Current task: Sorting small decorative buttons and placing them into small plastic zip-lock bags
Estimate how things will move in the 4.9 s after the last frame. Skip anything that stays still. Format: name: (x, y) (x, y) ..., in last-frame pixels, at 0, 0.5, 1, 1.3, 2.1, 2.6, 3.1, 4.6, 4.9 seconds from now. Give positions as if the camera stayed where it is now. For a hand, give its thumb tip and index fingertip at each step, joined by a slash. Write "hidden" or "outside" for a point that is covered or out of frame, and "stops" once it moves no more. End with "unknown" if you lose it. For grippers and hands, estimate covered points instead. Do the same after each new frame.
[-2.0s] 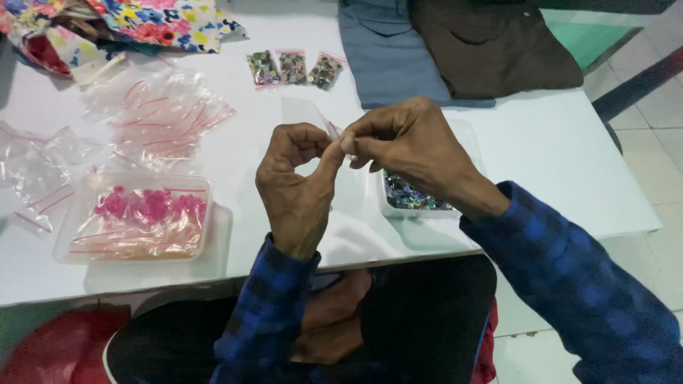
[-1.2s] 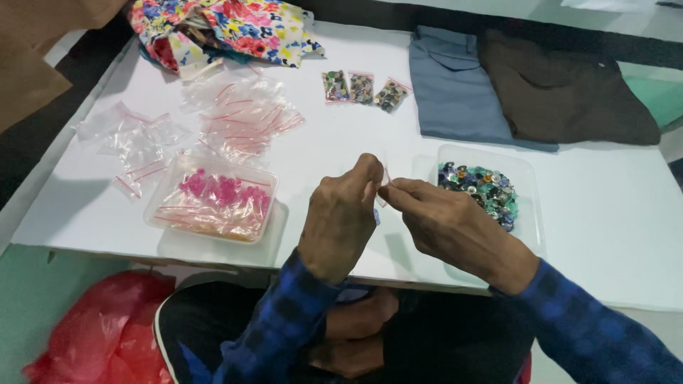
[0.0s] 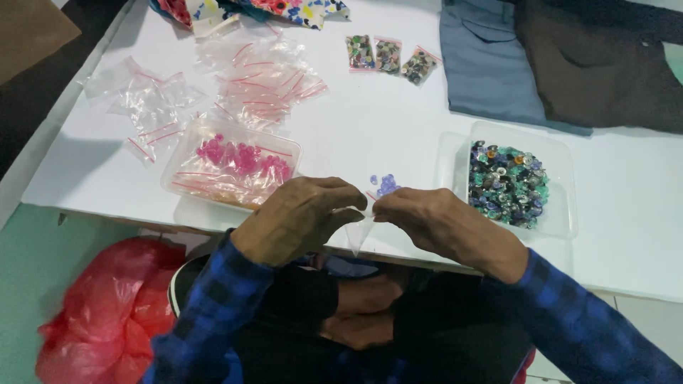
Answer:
small clear zip-lock bag: (360, 226) (353, 226) (362, 214) (364, 203) (362, 197) (359, 195) (369, 195) (359, 190) (360, 192)
left hand: (362, 214)/(365, 212) (345, 209)/(344, 202) (350, 204)/(354, 199) (352, 197)/(358, 193) (351, 188)/(351, 187) (346, 183)/(347, 181) (360, 186)/(360, 183) (347, 178)/(346, 177) (349, 180)/(348, 179)
right hand: (384, 217)/(370, 214) (380, 219)/(374, 185) (406, 194)/(403, 186) (410, 190)/(407, 178) (399, 178)/(394, 161) (404, 188)/(401, 182) (393, 178)/(385, 168) (393, 185)/(399, 178) (373, 176)/(376, 160)

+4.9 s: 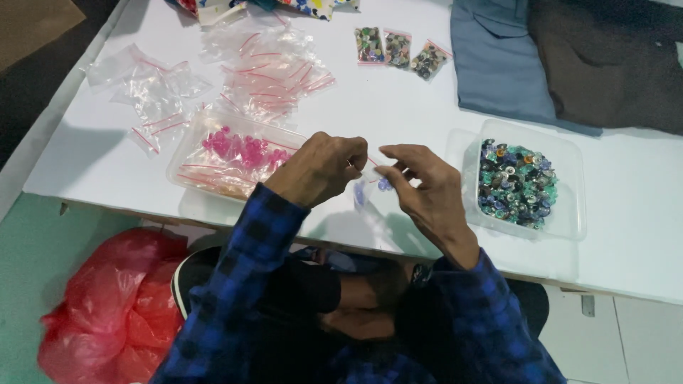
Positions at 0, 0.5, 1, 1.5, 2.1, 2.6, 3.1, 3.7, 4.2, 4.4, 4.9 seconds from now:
small clear zip-lock bag: (364, 183) (362, 181) (360, 184) (359, 179) (357, 180) (365, 177) (382, 173) (385, 173) (391, 165) (390, 167) (387, 174)
bunch of small purple buttons: (383, 185) (356, 193) (357, 194) (354, 189) (352, 192) (366, 189) (378, 185) (383, 189) (387, 182) (388, 181) (385, 187)
left hand: (353, 171)/(353, 170) (348, 171)/(350, 169) (347, 171)/(350, 170) (343, 169)/(346, 166) (344, 170)/(347, 167) (353, 170)/(353, 166) (391, 148)/(380, 143) (389, 152)/(378, 141) (390, 168)/(370, 132) (389, 166)/(372, 133) (384, 155)/(382, 149)
right hand: (378, 167)/(382, 150) (394, 182)/(392, 178) (372, 162)/(372, 147) (376, 178)/(376, 172) (386, 162)/(386, 148) (360, 191)/(390, 135) (403, 156)/(398, 134) (399, 148)/(395, 146) (411, 144)/(409, 143) (405, 146)/(405, 141) (397, 151)/(396, 142)

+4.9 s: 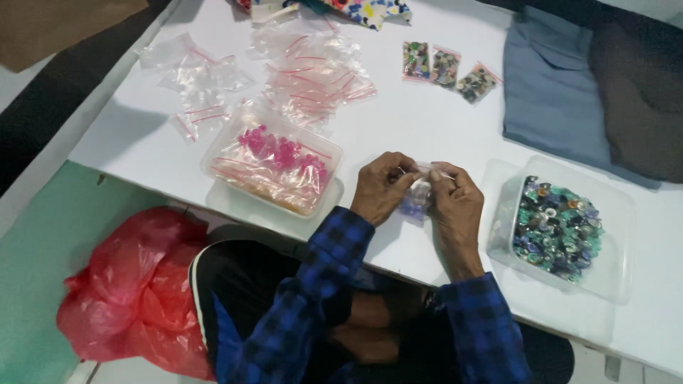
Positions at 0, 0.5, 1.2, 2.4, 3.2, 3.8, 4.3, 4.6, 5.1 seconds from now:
small clear zip-lock bag: (417, 194) (412, 180) (307, 168) stops
bunch of small purple buttons: (413, 208) (422, 190) (309, 160) (313, 158) (319, 165) stops
left hand: (418, 175)/(416, 168) (384, 178)/(375, 164) (279, 191)/(256, 183) (294, 205)/(301, 172) (541, 222)/(542, 227) (523, 220)/(523, 229) (530, 216)/(535, 222) (539, 204)/(547, 206) (521, 199)/(532, 205)
right hand: (432, 174)/(432, 164) (423, 189)/(427, 179) (303, 148)/(305, 142) (314, 198)/(316, 164) (556, 226)/(548, 219) (597, 234)/(577, 223) (588, 230)/(569, 228) (568, 243)/(559, 233) (559, 227)/(552, 216)

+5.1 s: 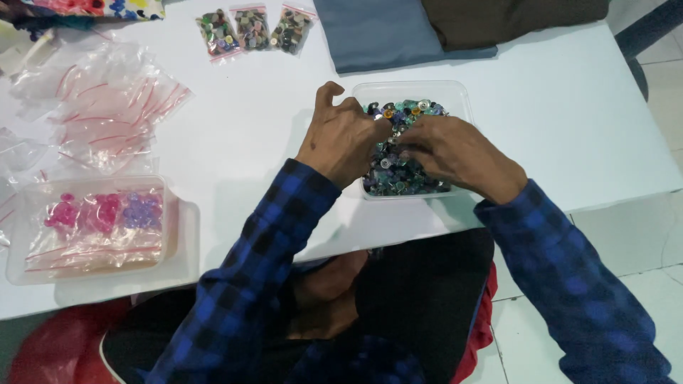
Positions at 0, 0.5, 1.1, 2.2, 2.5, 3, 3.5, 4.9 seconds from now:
left hand: (364, 142)/(375, 144) (377, 155)/(387, 159) (394, 167)/(394, 170) (393, 159)/(395, 158) (402, 163)/(400, 154) (395, 160)/(397, 160) (393, 170)/(399, 166) (408, 139)/(398, 133)
right hand: (406, 154)/(399, 145) (416, 151)/(411, 136) (414, 145)/(410, 131) (422, 137)/(418, 122) (423, 139)/(417, 124) (420, 137)/(414, 125) (420, 139)/(416, 126) (421, 134)/(418, 129)

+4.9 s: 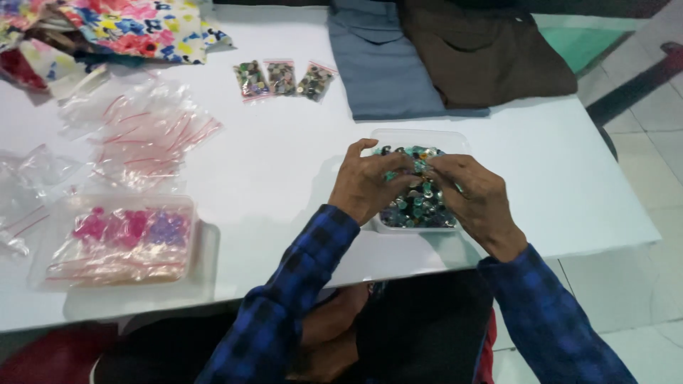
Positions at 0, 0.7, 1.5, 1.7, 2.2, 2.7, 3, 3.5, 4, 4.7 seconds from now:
small purple button: hidden hidden (282, 210) (283, 208) (281, 205) (280, 207) (281, 207) (284, 208) (299, 208) (295, 207)
small purple button: hidden hidden (284, 210) (285, 208) (283, 204) (284, 206) (284, 206) (289, 207) (304, 207) (301, 206)
small purple button: hidden hidden (289, 208) (292, 206) (290, 205) (290, 206) (290, 206) (295, 205) (311, 205) (306, 206)
left hand: (417, 176)/(408, 170) (271, 205)/(269, 195) (276, 219)/(278, 192) (270, 213)/(274, 191) (274, 212)/(271, 188) (275, 210)/(274, 190) (275, 210)/(272, 190) (283, 213)/(282, 192) (304, 214)/(299, 191) (306, 214)/(298, 188)
right hand: (429, 171)/(427, 166) (280, 211)/(279, 200) (282, 217)/(279, 197) (281, 216)/(276, 194) (281, 215)/(279, 189) (281, 213)/(277, 195) (282, 212)/(277, 194) (289, 211)/(284, 195) (308, 211)/(304, 190) (323, 197)/(374, 160)

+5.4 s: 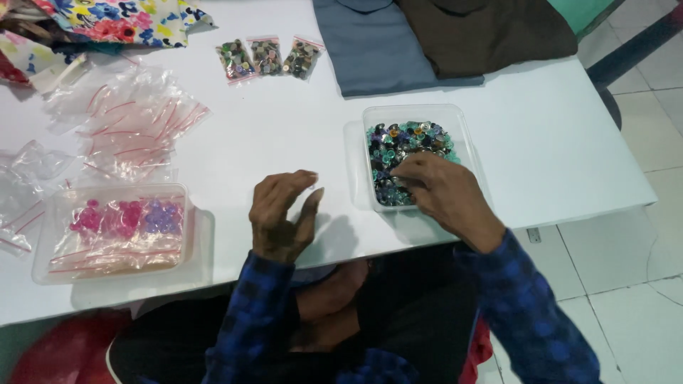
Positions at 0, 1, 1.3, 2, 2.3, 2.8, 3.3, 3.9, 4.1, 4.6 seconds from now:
left hand: (321, 191)/(318, 180) (388, 165)/(390, 173) (382, 164)/(387, 174) (379, 135)/(385, 132) (387, 133)/(392, 126) (384, 145)/(390, 135) (380, 137)/(387, 126) (386, 152)/(390, 132) (390, 148)/(387, 129) (377, 149)/(380, 142)
right hand: (406, 182)/(397, 174) (419, 165)/(412, 159) (433, 168)/(421, 162) (405, 167)/(391, 169) (404, 164)/(397, 165) (411, 152)/(405, 149) (392, 163)/(382, 160) (409, 137)/(398, 134) (409, 137)/(395, 132) (391, 160)/(381, 154)

